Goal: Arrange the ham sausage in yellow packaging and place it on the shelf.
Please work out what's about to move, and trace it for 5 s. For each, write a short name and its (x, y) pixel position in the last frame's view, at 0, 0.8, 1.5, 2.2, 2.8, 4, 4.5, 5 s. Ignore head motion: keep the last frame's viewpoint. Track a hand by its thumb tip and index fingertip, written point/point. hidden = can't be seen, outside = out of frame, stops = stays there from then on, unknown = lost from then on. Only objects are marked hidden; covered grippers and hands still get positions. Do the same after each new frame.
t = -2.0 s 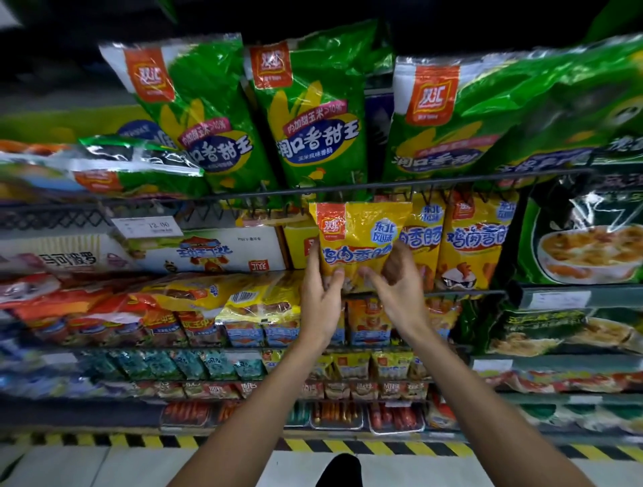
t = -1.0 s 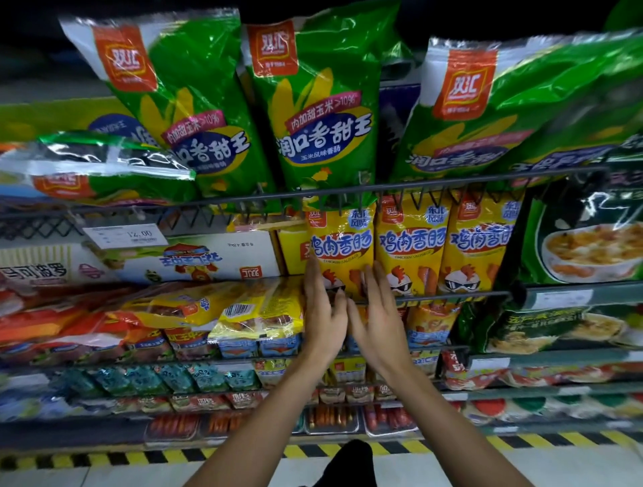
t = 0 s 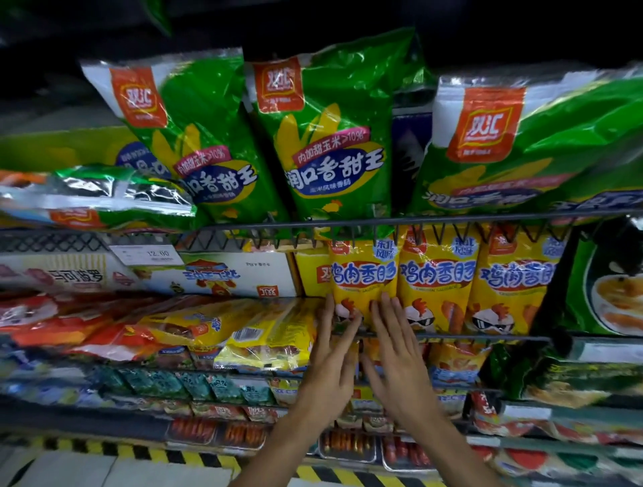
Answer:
yellow chicken sausage pack: (271, 334) (279, 335) (293, 303) (315, 301) (340, 322) (282, 313) (291, 277) (286, 280)
left hand: (354, 350)/(361, 306) (262, 374)/(248, 368) (275, 339)/(251, 293) (288, 336)/(272, 288) (313, 360)/(318, 338) (256, 316)/(260, 299) (259, 289)/(258, 266) (265, 288)/(261, 267)
right hand: (362, 349)/(378, 305) (318, 368)/(299, 310) (305, 313)/(320, 305) (313, 313)/(330, 327) (354, 347)/(340, 344) (302, 330)/(317, 297) (305, 296)/(323, 268) (304, 304)/(326, 272)

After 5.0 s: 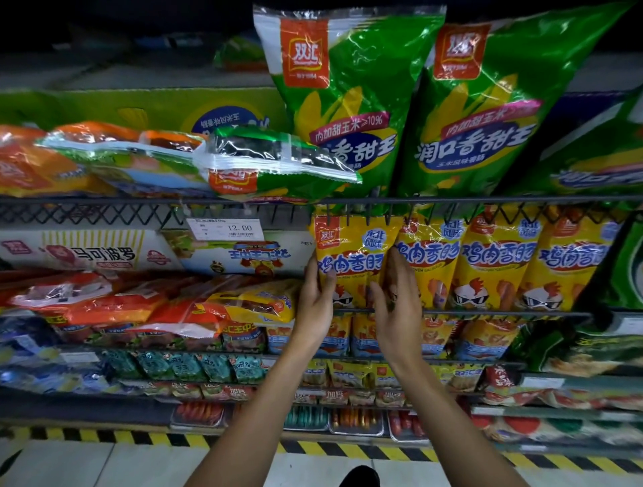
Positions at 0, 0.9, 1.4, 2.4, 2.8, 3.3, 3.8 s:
yellow chicken sausage pack: (256, 301) (256, 301) (256, 301) (255, 305) (286, 295) (283, 266) (279, 258)
left hand: (332, 267)/(326, 245) (341, 299)/(323, 256) (345, 313)/(346, 272) (268, 350)/(245, 319) (277, 337)/(250, 295) (281, 308)/(254, 264) (282, 299)/(246, 252)
right hand: (374, 282)/(396, 251) (351, 306)/(380, 272) (356, 310)/(364, 271) (285, 322)/(289, 285) (310, 310)/(303, 296) (300, 281)/(314, 264) (300, 267)/(314, 248)

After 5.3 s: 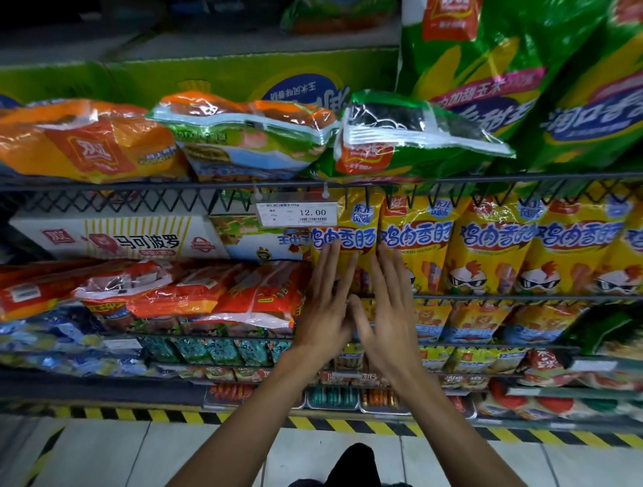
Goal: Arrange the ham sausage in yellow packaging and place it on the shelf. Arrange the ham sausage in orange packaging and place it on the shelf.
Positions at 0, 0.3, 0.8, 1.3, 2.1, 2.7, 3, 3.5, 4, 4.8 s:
orange ham sausage pack: (256, 299) (256, 299) (256, 299) (256, 299) (259, 257) (269, 251) (266, 245) (262, 241) (264, 241) (257, 238)
left hand: (355, 300)/(352, 254) (354, 303)/(358, 254) (337, 324)/(341, 282) (246, 345)/(238, 328) (266, 330)/(220, 290) (275, 300)/(238, 250) (273, 297)/(238, 249) (278, 303)/(256, 253) (282, 308)/(264, 260) (183, 335)/(183, 329)
right hand: (357, 291)/(378, 253) (376, 295)/(398, 256) (379, 313)/(393, 273) (298, 338)/(309, 286) (287, 267)/(297, 276) (293, 268)/(309, 251) (292, 250)/(304, 252) (285, 289)/(296, 254) (279, 293)/(293, 256) (213, 317)/(218, 269)

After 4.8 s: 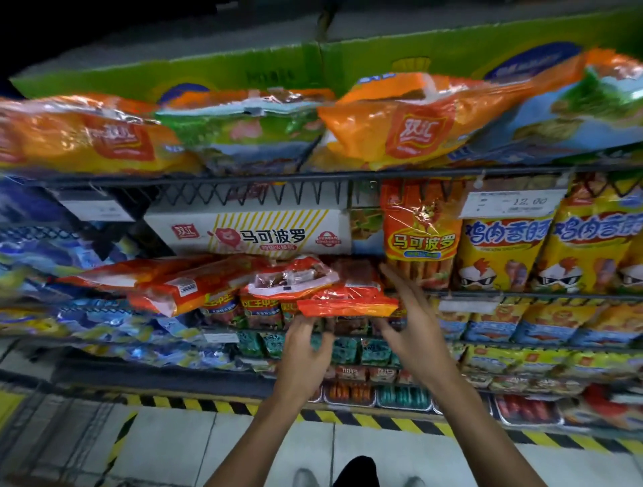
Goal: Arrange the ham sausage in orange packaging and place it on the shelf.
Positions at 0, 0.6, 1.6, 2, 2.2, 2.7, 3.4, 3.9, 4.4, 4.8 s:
orange ham sausage pack: (350, 296) (354, 296) (349, 258) (347, 249) (346, 249) (375, 273) (445, 306) (443, 309) (396, 311) (385, 276)
orange ham sausage pack: (289, 278) (289, 278) (277, 255) (275, 246) (276, 248) (275, 281) (273, 288) stops
left hand: (327, 331)/(328, 325) (324, 329)/(312, 297) (321, 293)/(310, 261) (334, 289)/(315, 250) (336, 290)/(316, 253) (321, 315)/(310, 291) (414, 344)/(412, 316) (416, 325)/(403, 290) (379, 320)/(375, 295) (366, 297)/(359, 272)
right hand: (370, 314)/(382, 265) (354, 309)/(364, 271) (364, 263)/(380, 256) (362, 254)/(380, 259) (360, 255)/(378, 260) (380, 290)/(381, 282) (477, 330)/(450, 312) (439, 359)/(475, 312) (407, 340)/(418, 306) (403, 300)/(397, 273)

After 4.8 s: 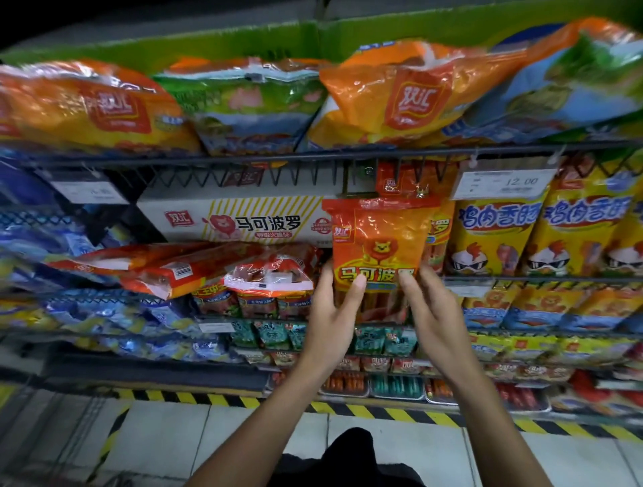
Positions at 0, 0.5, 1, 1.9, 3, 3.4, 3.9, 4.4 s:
orange ham sausage pack: (380, 256) (361, 233) (367, 229) (341, 214) (342, 214) (336, 218) stops
left hand: (362, 277)/(354, 254) (333, 250)/(319, 225) (346, 244)/(319, 214) (339, 262)/(324, 218) (344, 283)/(346, 242) (278, 316)/(269, 295) (258, 307)/(250, 274) (220, 299)/(191, 251)
right hand: (398, 280)/(392, 254) (383, 253)/(382, 228) (378, 252)/(378, 238) (359, 261)/(370, 230) (352, 275)/(359, 241) (299, 300)/(310, 258) (287, 281)/(276, 250) (282, 293)/(284, 281)

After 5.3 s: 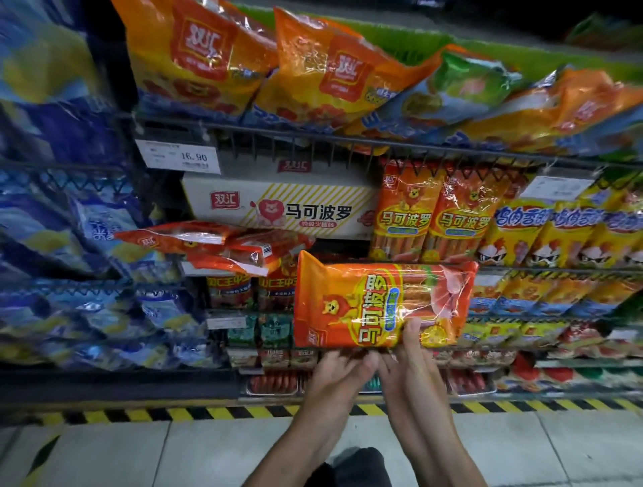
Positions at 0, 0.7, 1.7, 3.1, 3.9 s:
orange ham sausage pack: (382, 303) (345, 268) (365, 241) (341, 202) (349, 204)
left hand: (397, 364)/(374, 335) (343, 288)/(338, 267) (342, 245)/(342, 222) (326, 237)/(310, 195) (334, 241)/(317, 197)
right hand: (411, 319)/(380, 314) (435, 322)/(444, 301) (376, 261)/(377, 234) (342, 260)/(364, 223) (341, 258)/(364, 230)

